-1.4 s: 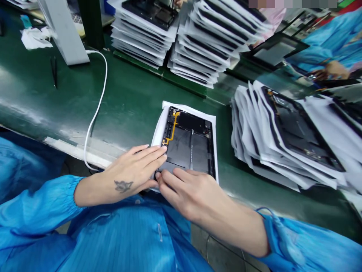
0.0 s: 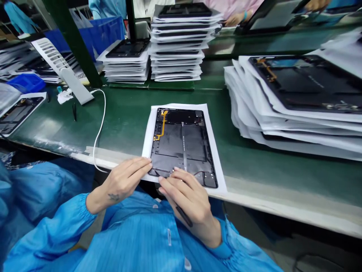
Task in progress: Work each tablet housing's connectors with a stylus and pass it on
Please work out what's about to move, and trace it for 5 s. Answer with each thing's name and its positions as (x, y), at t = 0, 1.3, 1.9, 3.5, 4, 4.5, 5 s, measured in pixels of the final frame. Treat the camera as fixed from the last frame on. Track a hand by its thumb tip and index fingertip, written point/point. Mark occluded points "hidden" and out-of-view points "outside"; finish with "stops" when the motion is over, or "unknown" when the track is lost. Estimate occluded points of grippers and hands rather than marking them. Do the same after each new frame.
black tablet housing with white sheet: (182, 145) (182, 145) (182, 145) (167, 111) (126, 6) (129, 47) (129, 47)
black stylus: (182, 214) (178, 180) (208, 183) hidden hidden hidden hidden
left hand: (140, 172)/(153, 165) (148, 179)/(156, 172) (143, 171)/(154, 165) (148, 96)/(149, 94) outside (135, 37)/(128, 30) (184, 87)/(202, 85)
right hand: (163, 186)/(158, 181) (160, 171)/(153, 173) (185, 175)/(178, 176) unknown

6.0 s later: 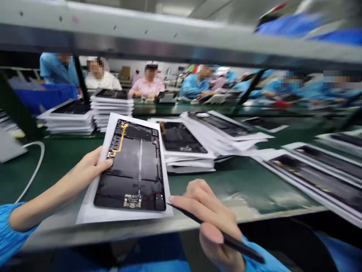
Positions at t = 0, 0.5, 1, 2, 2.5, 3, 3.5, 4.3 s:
black tablet housing with white sheet: (134, 165) (124, 182) stops
black stylus: (218, 233) (126, 244) (126, 223) (102, 233) (99, 236) (100, 243) (97, 241) hidden
left hand: (123, 158)/(123, 149) (90, 198)/(98, 193) unknown
right hand: (201, 224)/(168, 198) (114, 233)/(101, 230) (119, 217)/(108, 212) (104, 213)/(95, 223) (101, 214)/(93, 222) (108, 216)/(93, 215) (102, 218)/(94, 215) (116, 210)/(97, 206)

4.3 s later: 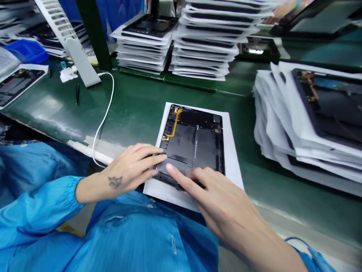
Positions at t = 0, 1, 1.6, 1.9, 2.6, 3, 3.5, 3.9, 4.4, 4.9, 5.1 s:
black stylus: hidden hidden hidden hidden hidden hidden (194, 236) (204, 242) (191, 187) (214, 203) (219, 216)
left hand: (154, 172)/(165, 159) (155, 176)/(165, 153) (153, 177)/(166, 153) (154, 178)/(166, 153) (154, 177)/(165, 155) (150, 175)/(158, 159) (149, 177)/(159, 176) (154, 180)/(161, 175) (162, 189)/(167, 175) (149, 180)/(157, 178) (157, 180)/(163, 178)
right hand: (194, 186)/(168, 168) (172, 175)/(157, 167) (170, 173)/(156, 170) (170, 177)/(158, 168) (160, 176)/(157, 172) (181, 178)/(172, 160) (176, 200)/(166, 188) (191, 203)/(180, 191) (173, 175)/(165, 178) (185, 184)/(176, 185) (195, 195)/(185, 192)

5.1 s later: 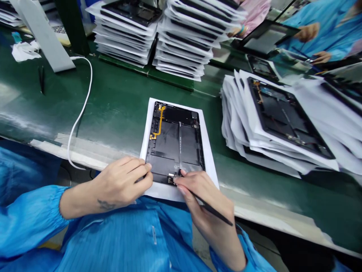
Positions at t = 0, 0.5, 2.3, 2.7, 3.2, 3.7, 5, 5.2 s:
black tablet housing with white sheet: (287, 116) (287, 116) (287, 116) (287, 116) (301, 101) (173, 141) (176, 144) (176, 144)
black stylus: (205, 204) (191, 236) hidden (290, 140) (341, 139) (256, 245) (176, 194) (158, 190)
left hand: (147, 178)/(152, 175) (155, 181)/(165, 173) outside (216, 101)/(239, 103) (349, 86)/(309, 96) (164, 144)/(158, 133) (154, 165)/(155, 168) (148, 170)/(154, 173)
right hand: (183, 188)/(175, 187) (174, 200)/(165, 194) (222, 185)/(223, 169) (296, 139)/(278, 134) outside/(333, 132) (206, 208)/(207, 208) (177, 179)/(162, 169) (163, 173)/(151, 169)

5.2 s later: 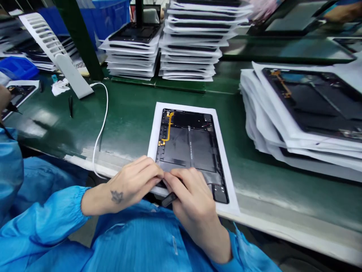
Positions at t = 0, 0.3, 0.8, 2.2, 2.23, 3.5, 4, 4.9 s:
black stylus: (169, 199) (172, 193) (174, 194) (187, 194) (187, 194) hidden hidden (183, 232)
left hand: (156, 178)/(162, 181) (153, 173)/(156, 171) (157, 171)/(159, 174) (144, 187)/(154, 175) (145, 187)/(153, 176) (155, 179)/(161, 157) (154, 181)/(161, 157) (140, 177)/(154, 171)
right hand: (173, 180)/(160, 177) (172, 178)/(161, 180) (175, 178)/(162, 175) (171, 195)/(169, 166) (172, 194)/(169, 163) (155, 178)/(158, 179) (156, 180)/(159, 182) (166, 199)/(158, 187)

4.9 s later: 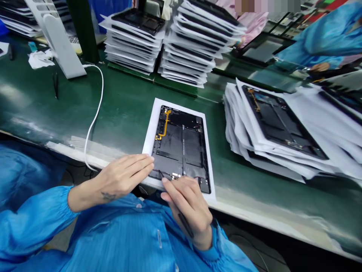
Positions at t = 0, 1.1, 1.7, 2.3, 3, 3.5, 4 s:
black tablet housing with white sheet: (180, 147) (180, 147) (180, 147) (180, 147) (173, 142) outside (146, 12)
black stylus: (184, 223) (185, 181) (211, 200) (192, 231) (231, 209) hidden hidden
left hand: (140, 172)/(154, 166) (145, 179)/(156, 172) (148, 176)/(156, 171) (164, 182)/(170, 174) (163, 135)/(159, 130) outside outside
right hand: (165, 193)/(161, 181) (168, 173)/(161, 175) (190, 186)/(184, 184) (175, 199)/(168, 191) (208, 193)/(198, 189) unknown

